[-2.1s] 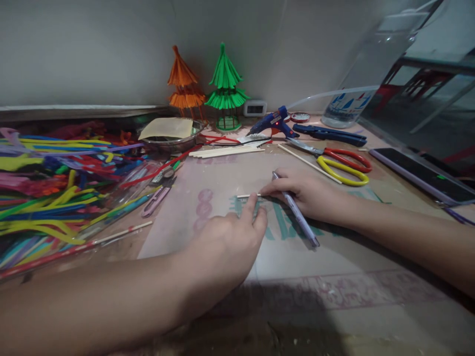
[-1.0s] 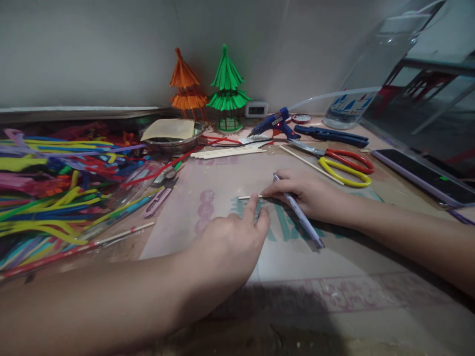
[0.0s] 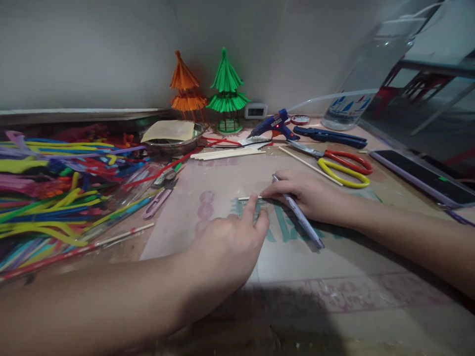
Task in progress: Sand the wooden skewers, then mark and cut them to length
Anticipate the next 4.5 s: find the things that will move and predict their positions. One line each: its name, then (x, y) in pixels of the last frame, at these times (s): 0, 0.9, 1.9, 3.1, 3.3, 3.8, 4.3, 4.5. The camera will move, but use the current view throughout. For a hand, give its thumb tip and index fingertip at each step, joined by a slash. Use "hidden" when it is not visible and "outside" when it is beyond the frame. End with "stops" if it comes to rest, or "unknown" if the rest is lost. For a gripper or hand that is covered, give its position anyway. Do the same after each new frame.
purple pen: (298, 212) (297, 211) (349, 179) (331, 179) stops
wooden skewer: (257, 198) (257, 198) (267, 197) (262, 197) stops
left hand: (244, 234)/(262, 212) (241, 233)/(260, 214) (232, 234)/(259, 214) stops
right hand: (271, 197)/(261, 199) (271, 198)/(261, 199) (283, 180)/(294, 182) (281, 187)/(298, 190) stops

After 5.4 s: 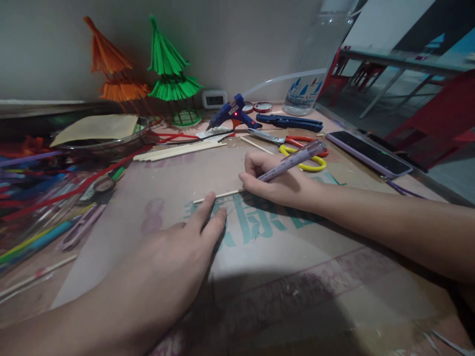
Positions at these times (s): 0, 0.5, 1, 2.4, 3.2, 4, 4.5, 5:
purple pen: (288, 163) (289, 157) (293, 164) hidden (317, 148) (329, 191) (304, 203) (302, 207)
wooden skewer: (224, 195) (225, 194) (235, 193) (222, 183) (211, 157) (247, 166) (242, 175) (231, 173)
left hand: (185, 247)/(222, 216) (183, 249)/(222, 216) (201, 200)/(203, 200) (197, 185)/(203, 172) (149, 147)/(158, 162) (205, 191)/(201, 207) (207, 196)/(205, 206) (182, 170)/(192, 160)
right hand: (241, 179)/(256, 180) (239, 173)/(255, 175) (242, 155)/(241, 163) unknown

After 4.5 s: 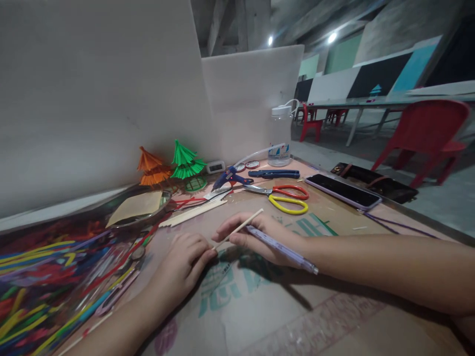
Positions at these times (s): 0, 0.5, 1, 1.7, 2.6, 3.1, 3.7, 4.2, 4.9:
purple pen: (281, 248) (281, 251) (281, 258) (260, 243) (258, 247) stops
wooden skewer: (238, 229) (229, 231) (221, 242) (222, 241) (227, 243) stops
left hand: (214, 251)/(214, 261) (196, 234)/(201, 225) (203, 244)/(209, 241) (207, 258)/(209, 255) (209, 297)/(233, 260) (212, 299)/(232, 260) (215, 301)/(234, 260) (214, 301)/(234, 260) (216, 297)/(233, 259)
right hand: (226, 243)/(218, 241) (234, 228)/(227, 233) (229, 241)/(228, 249) (238, 233)/(241, 235) (236, 239)/(233, 243) stops

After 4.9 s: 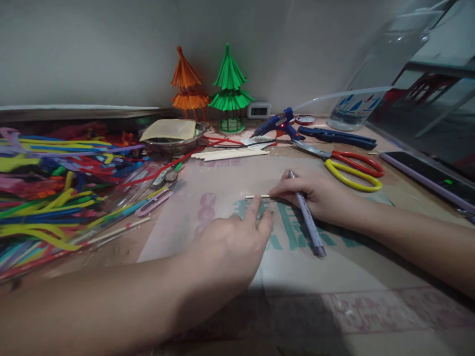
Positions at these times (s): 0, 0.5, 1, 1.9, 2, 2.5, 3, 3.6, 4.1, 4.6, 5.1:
purple pen: (306, 213) (307, 213) (306, 213) (389, 178) (379, 184) (344, 169) (337, 173) stops
wooden skewer: (263, 196) (264, 196) (264, 196) (274, 196) (271, 195) stops
left hand: (247, 240)/(267, 212) (249, 239)/(267, 213) (248, 238)/(266, 212) (237, 232)/(261, 215) stops
right hand: (278, 196)/(270, 199) (278, 197)/(270, 199) (277, 197)/(270, 200) (302, 170)/(287, 183) (294, 178)/(293, 182) (287, 184)/(306, 187) stops

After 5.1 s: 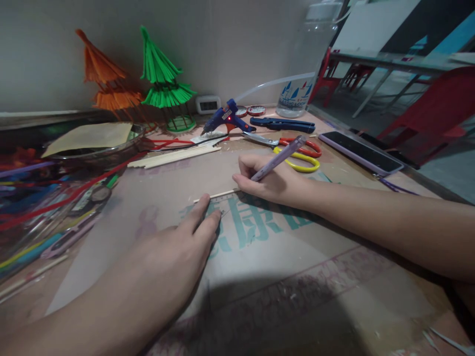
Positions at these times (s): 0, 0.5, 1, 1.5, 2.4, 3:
purple pen: (276, 160) (277, 159) (274, 159) (284, 155) (299, 89) (299, 106)
wooden skewer: (221, 195) (221, 194) (221, 194) (223, 193) (225, 176) (225, 176)
left hand: (185, 247)/(217, 218) (183, 247)/(216, 221) (184, 247)/(217, 220) (206, 234)/(216, 216) (193, 200)/(197, 201) (193, 200)/(197, 199)
right hand: (235, 179)/(251, 182) (235, 178)/(251, 181) (233, 178)/(250, 180) (230, 171)/(241, 175) (282, 68)/(278, 92) (302, 71)/(307, 108)

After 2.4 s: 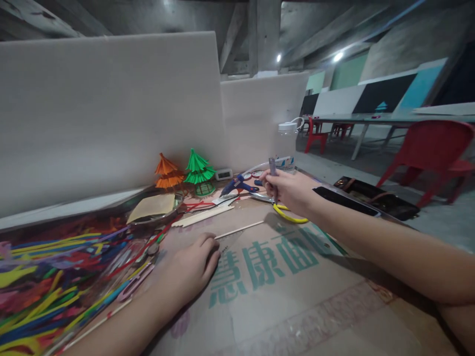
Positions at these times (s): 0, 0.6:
right hand: (263, 174)/(264, 180) (278, 163)/(286, 182)

